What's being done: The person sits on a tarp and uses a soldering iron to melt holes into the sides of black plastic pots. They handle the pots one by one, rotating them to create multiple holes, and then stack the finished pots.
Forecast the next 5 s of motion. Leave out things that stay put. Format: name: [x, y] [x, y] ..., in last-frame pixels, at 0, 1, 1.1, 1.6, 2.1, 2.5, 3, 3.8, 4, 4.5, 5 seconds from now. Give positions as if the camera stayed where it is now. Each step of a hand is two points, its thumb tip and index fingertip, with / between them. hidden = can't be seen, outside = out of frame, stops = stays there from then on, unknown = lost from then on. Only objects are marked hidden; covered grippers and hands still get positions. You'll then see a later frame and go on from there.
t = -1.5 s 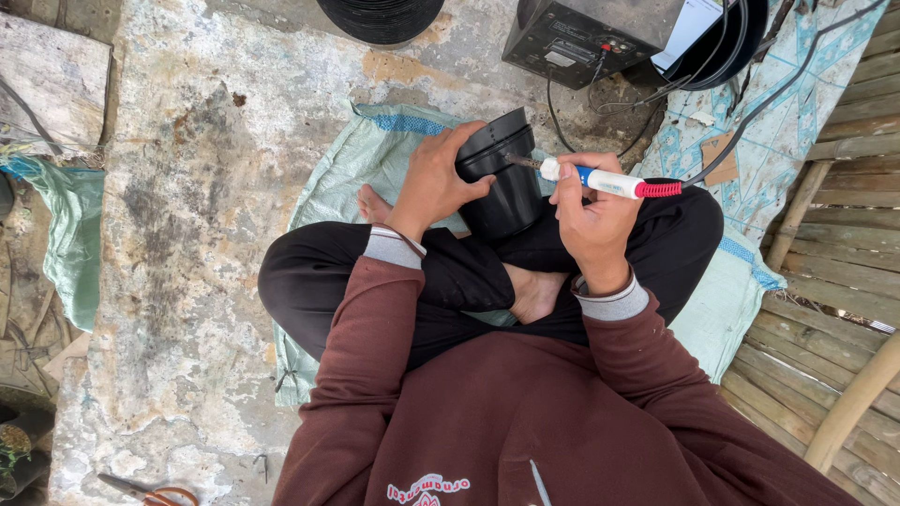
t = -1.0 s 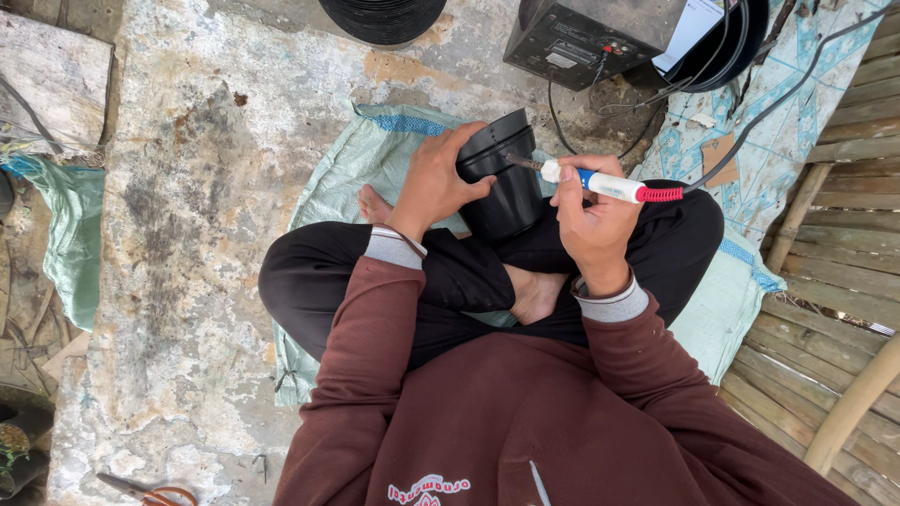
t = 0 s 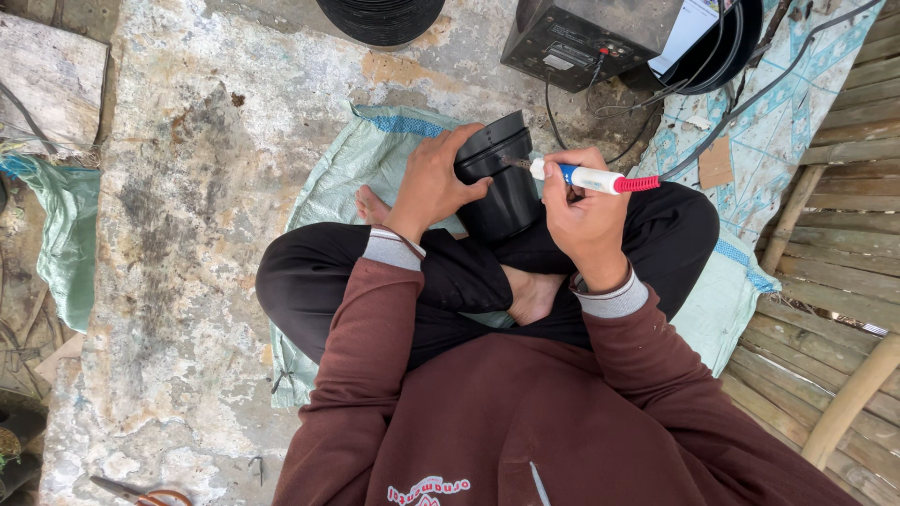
white and blue soldering iron: [582, 176] [565, 168] [564, 168] [554, 170] [656, 186] [715, 185] [694, 172] [736, 170] [751, 169] [752, 174] [746, 178]
dusty black plastic pot: [491, 134] [487, 134] [487, 134] [484, 135] [467, 125] [159, 89] [176, 126] [300, 155] [425, 159] [404, 206] [404, 206]
black plastic pot: [498, 187] [493, 187] [493, 187] [490, 187] [481, 178] [231, 120] [167, 142] [122, 169] stops
left hand: [487, 183]/[480, 125] [483, 186]/[476, 127] [483, 186]/[476, 126] [481, 188]/[474, 130] [473, 182]/[458, 128] [246, 152]/[226, 123] [262, 163]/[242, 148] [355, 220]/[335, 204] [469, 222]/[467, 204] [625, 411]/[609, 383] outside/[626, 454]
right hand: [547, 167]/[551, 161] [531, 159]/[535, 158] [529, 158]/[533, 157] [522, 162]/[527, 161] [624, 170]/[620, 166] [707, 173]/[693, 178] [688, 160]/[671, 174] [746, 161]/[726, 157] [767, 163]/[740, 159] [761, 165]/[734, 164] [755, 174]/[727, 174]

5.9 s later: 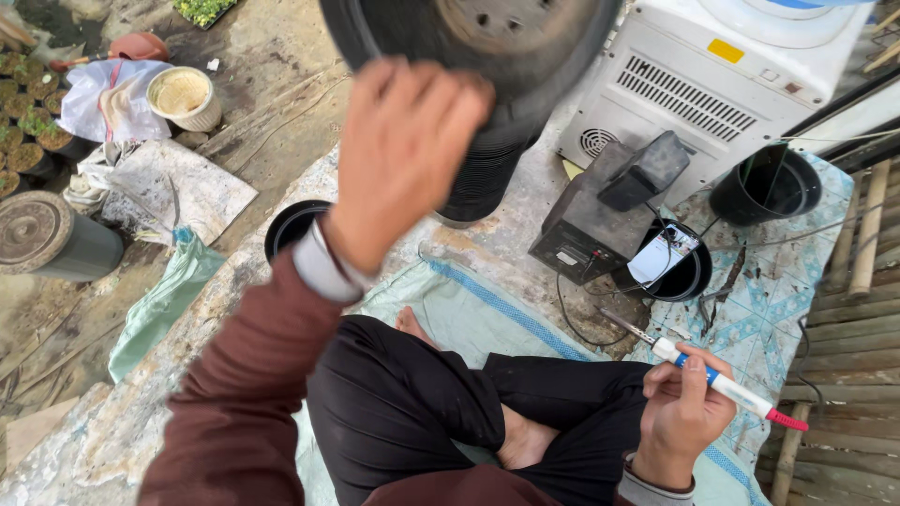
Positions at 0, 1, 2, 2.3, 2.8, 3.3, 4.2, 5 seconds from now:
white and blue soldering iron: [706, 374] [701, 388] [750, 348] [753, 302] [771, 334] [835, 347] [755, 370] [759, 422]
dusty black plastic pot: [471, 49] [490, 30] [468, 37] [551, 187] [459, 185] [486, 296] [482, 325] [481, 321]
black plastic pot: hidden hidden [506, 56] [600, 212] [540, 223] [486, 304] [481, 332] [480, 328]
black plastic pot: hidden hidden [585, 85] [668, 264] [663, 295] [718, 299] [477, 31] hidden
left hand: [456, 119]/[475, 95] [504, 99]/[487, 82] [474, 114]/[437, 97] [532, 275]/[516, 236] [459, 259]/[441, 251] [493, 351]/[485, 339] [480, 89]/[473, 80] [501, 389]/[514, 365]
right hand: [697, 360]/[686, 352] [697, 376]/[684, 365] [730, 348]/[740, 315] [686, 360]/[759, 263] [656, 377]/[778, 312] [750, 404]/[846, 344] [709, 410]/[760, 349] [818, 473]/[751, 402]

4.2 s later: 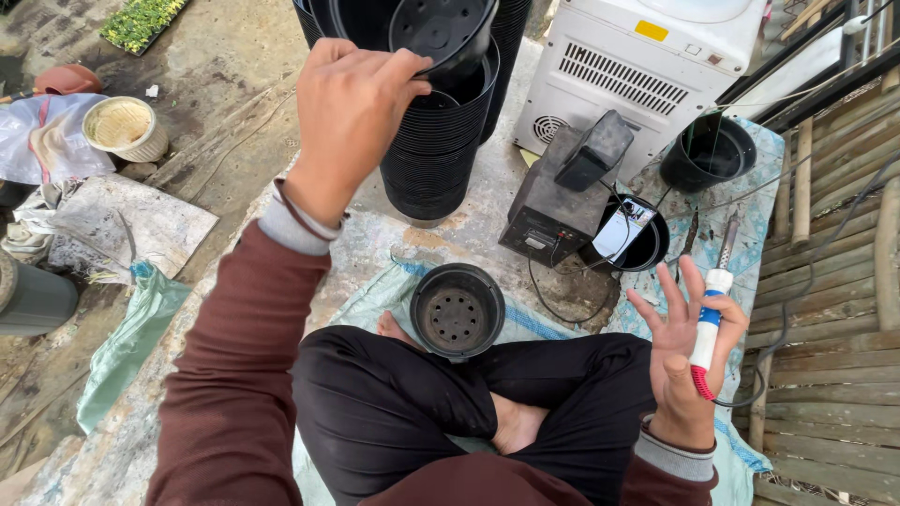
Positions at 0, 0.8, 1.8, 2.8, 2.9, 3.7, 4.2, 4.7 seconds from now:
white and blue soldering iron: [710, 316] [722, 365] [603, 388] hidden hidden [564, 282] [577, 279] [577, 287]
dusty black plastic pot: [457, 311] [459, 313] [508, 396] [474, 410] [470, 374] [457, 301] [470, 291] [476, 292]
black plastic pot: [457, 318] [459, 320] [536, 456] [496, 471] [486, 431] [464, 344] [481, 330] [482, 329]
left hand: [425, 84]/[417, 75] [486, 376]/[496, 351] [512, 485]/[530, 423] [447, 451]/[424, 403] [450, 415]/[430, 367] [459, 339]/[447, 296] [473, 331]/[461, 288] [477, 329]/[466, 286]
right hand: [674, 359]/[713, 298] [777, 402]/[712, 349] [617, 412]/[591, 355] unknown

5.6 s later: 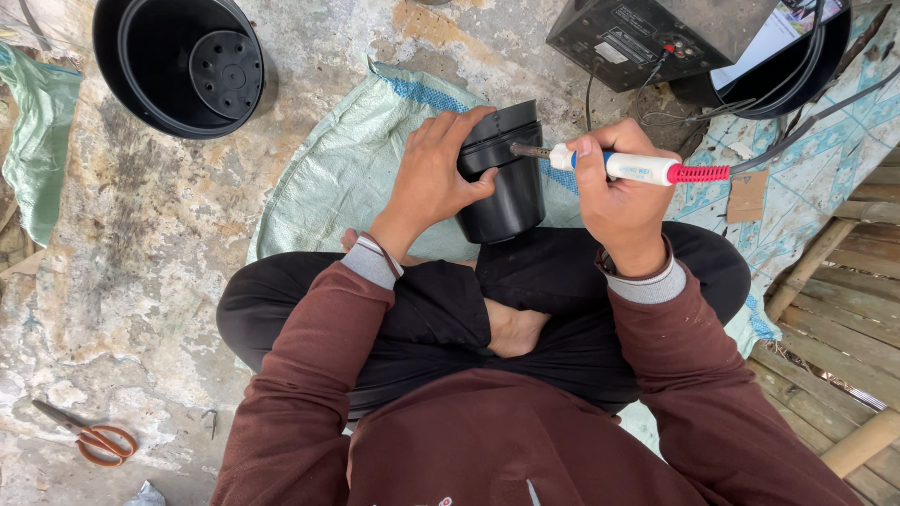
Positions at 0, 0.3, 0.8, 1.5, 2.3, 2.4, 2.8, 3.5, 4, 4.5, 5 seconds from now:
white and blue soldering iron: [613, 164] [609, 162] [610, 164] [592, 164] [579, 160] [579, 160] [571, 156] [655, 90] [594, 120] [641, 150] [603, 170]
dusty black plastic pot: [499, 122] [499, 121] [499, 122] [497, 119] [496, 121] [496, 121] [495, 119] [508, 119] [505, 167] [483, 126] [489, 119]
black plastic pot: [501, 181] [501, 180] [501, 181] [498, 180] [497, 181] [497, 181] [496, 180] [512, 206] [504, 231] [486, 185] [492, 180]
left hand: [493, 178]/[489, 109] [492, 177]/[488, 107] [492, 179]/[489, 109] [490, 175]/[485, 107] [490, 176]/[485, 109] [490, 176]/[485, 109] [489, 176]/[484, 109] [459, 189]/[465, 110] [491, 243]/[498, 132] [478, 185]/[479, 109] [484, 177]/[486, 104]
right hand: [582, 137]/[581, 146] [579, 136]/[580, 145] [580, 137]/[579, 148] [560, 138]/[565, 151] [547, 133]/[557, 148] [545, 133]/[556, 148] [536, 132]/[548, 147] [656, 69]/[630, 63] [572, 103]/[566, 102] [604, 130]/[603, 133] [568, 149]/[571, 152]

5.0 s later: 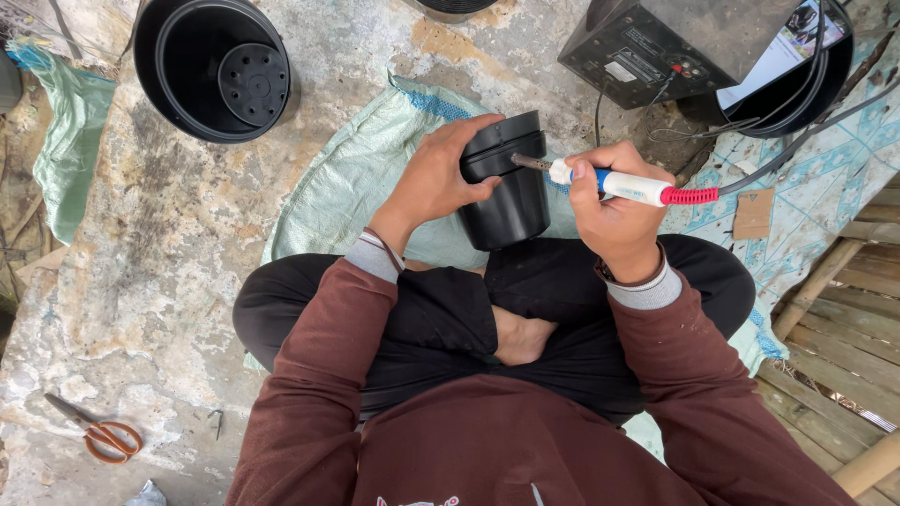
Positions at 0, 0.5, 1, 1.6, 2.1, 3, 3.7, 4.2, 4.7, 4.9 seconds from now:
white and blue soldering iron: [612, 181] [606, 180] [594, 181] [579, 170] [568, 167] [667, 105] [604, 115] [669, 128] [613, 169] [610, 168]
dusty black plastic pot: [502, 131] [501, 132] [501, 132] [500, 132] [499, 135] [510, 147] [524, 170] [506, 137] [496, 123] [497, 123]
black plastic pot: [503, 190] [504, 189] [503, 189] [501, 190] [498, 192] [514, 212] [521, 228] [506, 196] [498, 181] [500, 181]
left hand: [496, 186]/[500, 116] [498, 185]/[501, 116] [496, 185]/[501, 115] [495, 186]/[499, 116] [494, 188]/[498, 119] [486, 205]/[501, 134] [513, 233]/[530, 156] [499, 194]/[505, 124] [495, 174]/[491, 108] [499, 174]/[494, 106]
right hand: [578, 160]/[581, 163] [574, 159]/[578, 164] [561, 159]/[567, 164] [541, 150]/[550, 160] [534, 149]/[544, 160] [665, 87]/[640, 83] [597, 100]/[580, 109] [647, 107]/[635, 107] [585, 151]/[582, 153] [581, 151]/[578, 152]

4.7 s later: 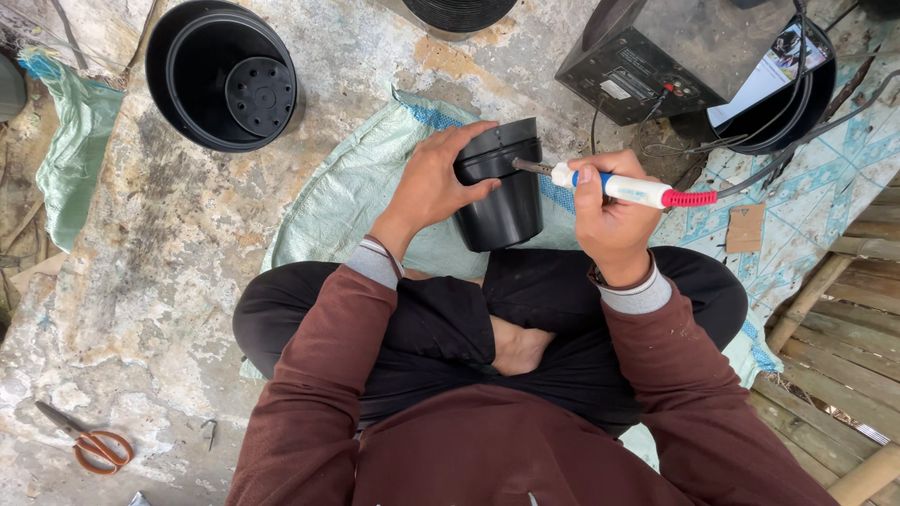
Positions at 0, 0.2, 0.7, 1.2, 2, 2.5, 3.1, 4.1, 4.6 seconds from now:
white and blue soldering iron: [612, 184] [609, 183] [605, 182] [585, 174] [573, 173] [565, 172] [679, 123] [686, 146] [717, 141]
dusty black plastic pot: [498, 138] [499, 138] [498, 139] [498, 139] [496, 141] [496, 139] [514, 139] [506, 150] [479, 149]
black plastic pot: [499, 194] [501, 194] [498, 195] [499, 196] [496, 196] [496, 194] [515, 215] [513, 218] [502, 211]
left hand: [496, 187]/[493, 124] [500, 187]/[497, 122] [498, 188]/[495, 123] [497, 189]/[494, 126] [494, 188]/[491, 126] [494, 189]/[492, 125] [475, 200]/[479, 126] [496, 234]/[486, 199] [493, 222]/[468, 188]
right hand: [585, 167]/[582, 168] [581, 166]/[578, 167] [579, 166]/[575, 167] [557, 159]/[557, 164] [543, 159]/[546, 164] [535, 159]/[539, 164] [672, 106]/[648, 98] [677, 130]/[662, 116] [730, 131]/[707, 118]

